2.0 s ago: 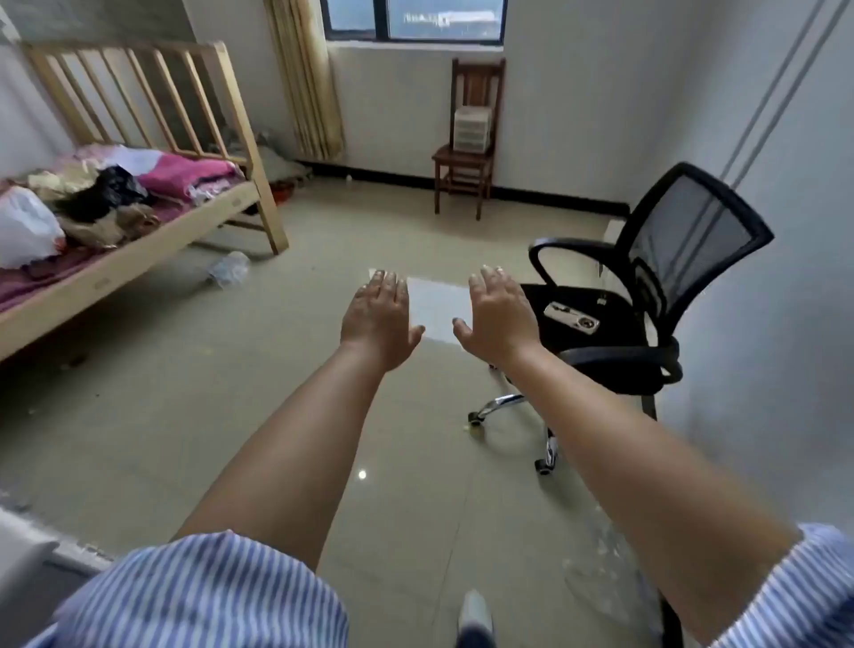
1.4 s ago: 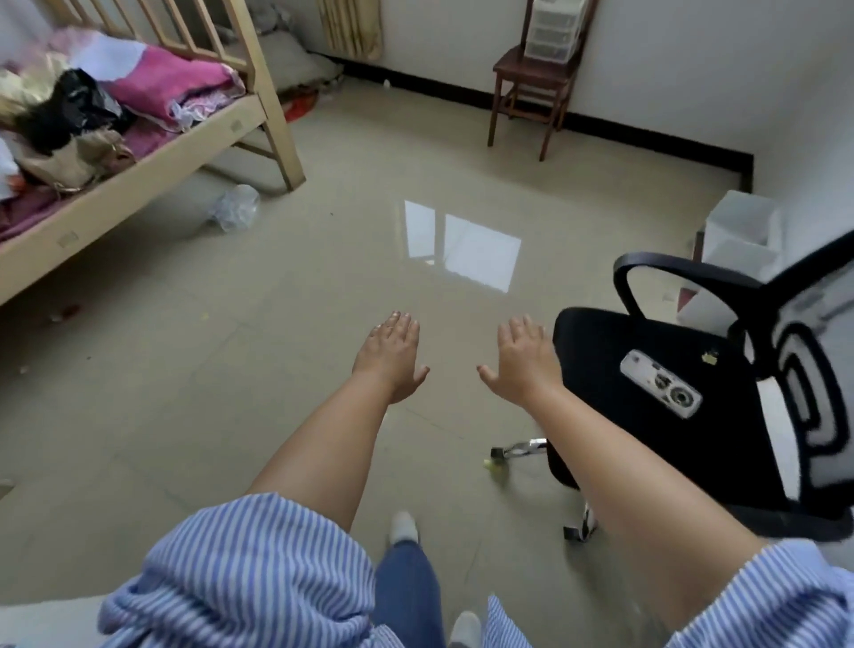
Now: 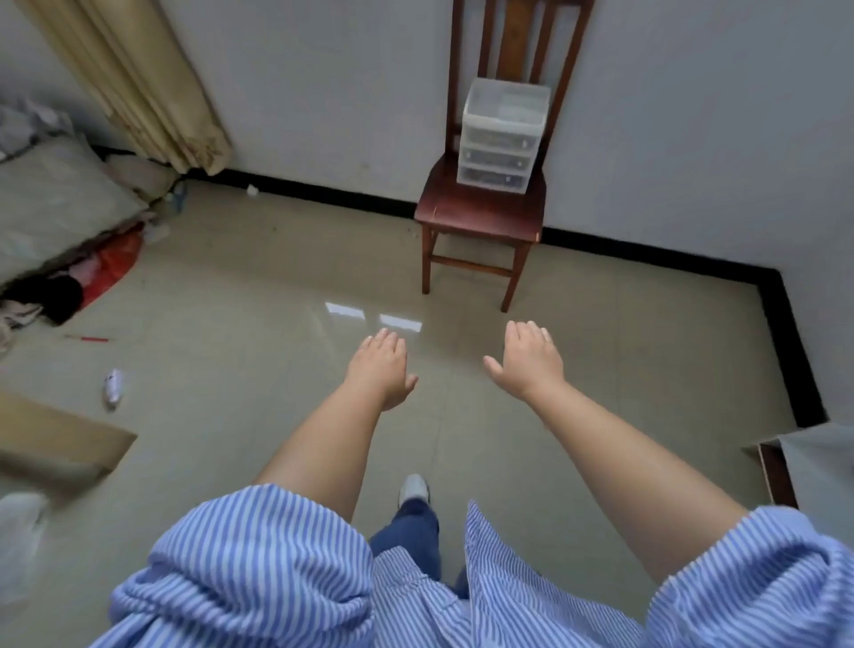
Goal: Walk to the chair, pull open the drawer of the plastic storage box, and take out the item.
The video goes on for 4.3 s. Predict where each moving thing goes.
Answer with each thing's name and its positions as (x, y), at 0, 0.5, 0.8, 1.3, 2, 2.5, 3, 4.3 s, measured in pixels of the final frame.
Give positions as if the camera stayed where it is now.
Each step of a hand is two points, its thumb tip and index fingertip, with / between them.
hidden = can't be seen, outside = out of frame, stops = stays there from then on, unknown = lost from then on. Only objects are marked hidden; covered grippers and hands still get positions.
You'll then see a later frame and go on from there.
clear plastic organizer drawer: (499, 140) (499, 140) (499, 140) (496, 149) (500, 158) stops
left hand: (415, 369)/(397, 330) (440, 175)/(430, 160) (445, 134)/(438, 124) (471, 137)/(471, 121) (471, 132)/(470, 119) (469, 134)/(471, 119) (467, 140)/(468, 124) (478, 178)/(482, 178)
right hand: (488, 360)/(513, 339) (487, 179)/(507, 164) (481, 137)/(498, 133) (495, 146)/(498, 154) (495, 173)/(496, 164) (493, 170)/(494, 176) (493, 168)/(498, 159) (517, 180)/(513, 182)

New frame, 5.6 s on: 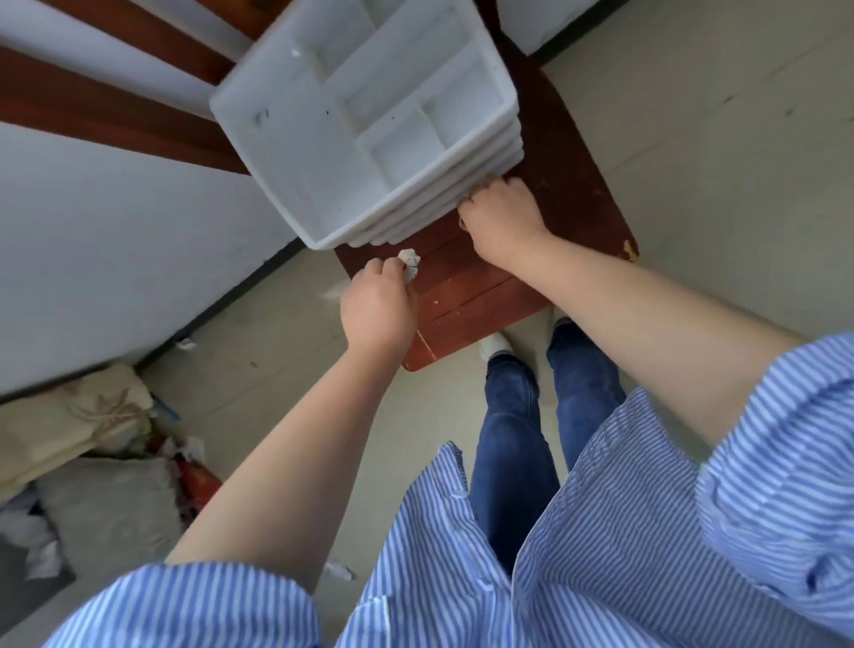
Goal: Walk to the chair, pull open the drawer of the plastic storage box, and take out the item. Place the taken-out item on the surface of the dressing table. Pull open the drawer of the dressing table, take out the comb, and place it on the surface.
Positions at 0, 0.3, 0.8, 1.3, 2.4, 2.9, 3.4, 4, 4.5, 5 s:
clear plastic organizer drawer: (451, 207) (466, 221) hidden hidden hidden hidden hidden hidden hidden hidden
gray scrunchie: (408, 263) (551, 209) outside outside outside outside outside outside outside outside
yellow hair tie: hidden (608, 181) outside outside outside outside outside outside outside outside
left hand: (398, 274)/(389, 273) (529, 212)/(521, 202) outside outside outside outside outside outside outside outside
right hand: (480, 210)/(470, 204) (631, 219)/(624, 210) outside outside outside outside outside outside outside outside

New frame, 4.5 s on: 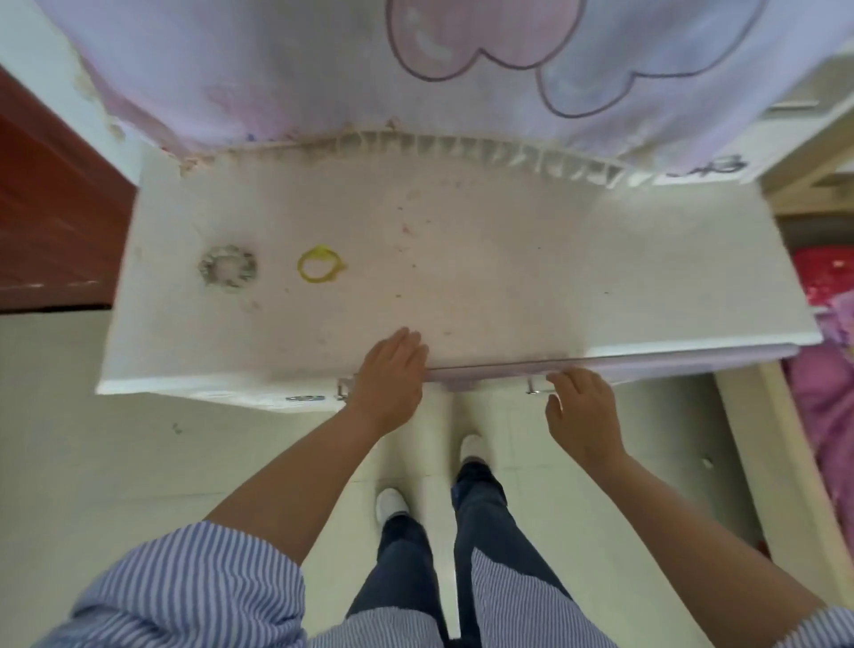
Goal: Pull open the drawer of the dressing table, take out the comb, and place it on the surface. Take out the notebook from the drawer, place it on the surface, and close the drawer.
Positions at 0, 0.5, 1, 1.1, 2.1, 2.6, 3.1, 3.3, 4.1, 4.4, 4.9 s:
purple-fronted wooden drawer: (560, 367) (572, 365) (584, 413) (581, 415) (572, 424) stops
teal tail comb: hidden hidden (478, 383) (478, 383) (452, 387) (448, 421) (420, 281) (423, 283) (464, 290) stops
teal wide-tooth comb: hidden hidden (523, 411) (523, 411) (511, 410) (515, 423) (511, 294) (496, 279) (514, 277) stops
green cartoon notebook: hidden hidden (597, 388) (597, 388) (597, 388) (597, 388) (597, 388) (597, 388) (580, 374) (567, 396) (593, 429)
left hand: (417, 375)/(420, 333) (490, 377)/(469, 333) (482, 491)/(495, 476) (481, 497)/(495, 481) (428, 402)/(423, 374) (394, 492)/(404, 455) (412, 328)/(409, 287) (420, 324)/(413, 303) (548, 389)/(539, 387) (530, 397)/(517, 394) (542, 461)/(549, 440)
right hand: (565, 417)/(556, 399) (569, 431)/(577, 417) (599, 494)/(590, 466) (598, 494)/(589, 462) (511, 404)/(496, 391) (497, 418)/(504, 409) (534, 330)/(515, 314) (484, 297)/(466, 276) (588, 389)/(618, 367) (579, 387)/(589, 390) (632, 420)/(624, 410)

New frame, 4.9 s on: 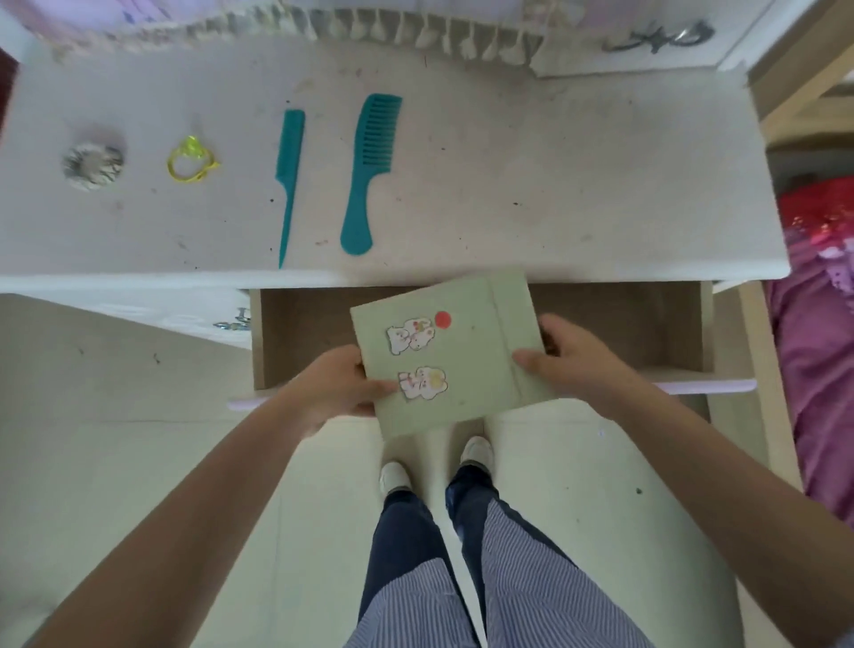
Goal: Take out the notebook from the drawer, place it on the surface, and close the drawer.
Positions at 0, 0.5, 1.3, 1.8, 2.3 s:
purple-fronted wooden drawer: (487, 367) (487, 367) (487, 367) (485, 367) (485, 297)
green cartoon notebook: (451, 353) (499, 205) (486, 188) (490, 182) (490, 182)
left hand: (398, 387)/(409, 365) (450, 232)/(447, 228) (439, 293)/(432, 260) (460, 385)/(436, 309) (468, 274)/(404, 275)
right hand: (513, 350)/(509, 340) (554, 178)/(585, 148) (510, 217)/(511, 184) (529, 416)/(539, 314) (525, 335)/(563, 280)

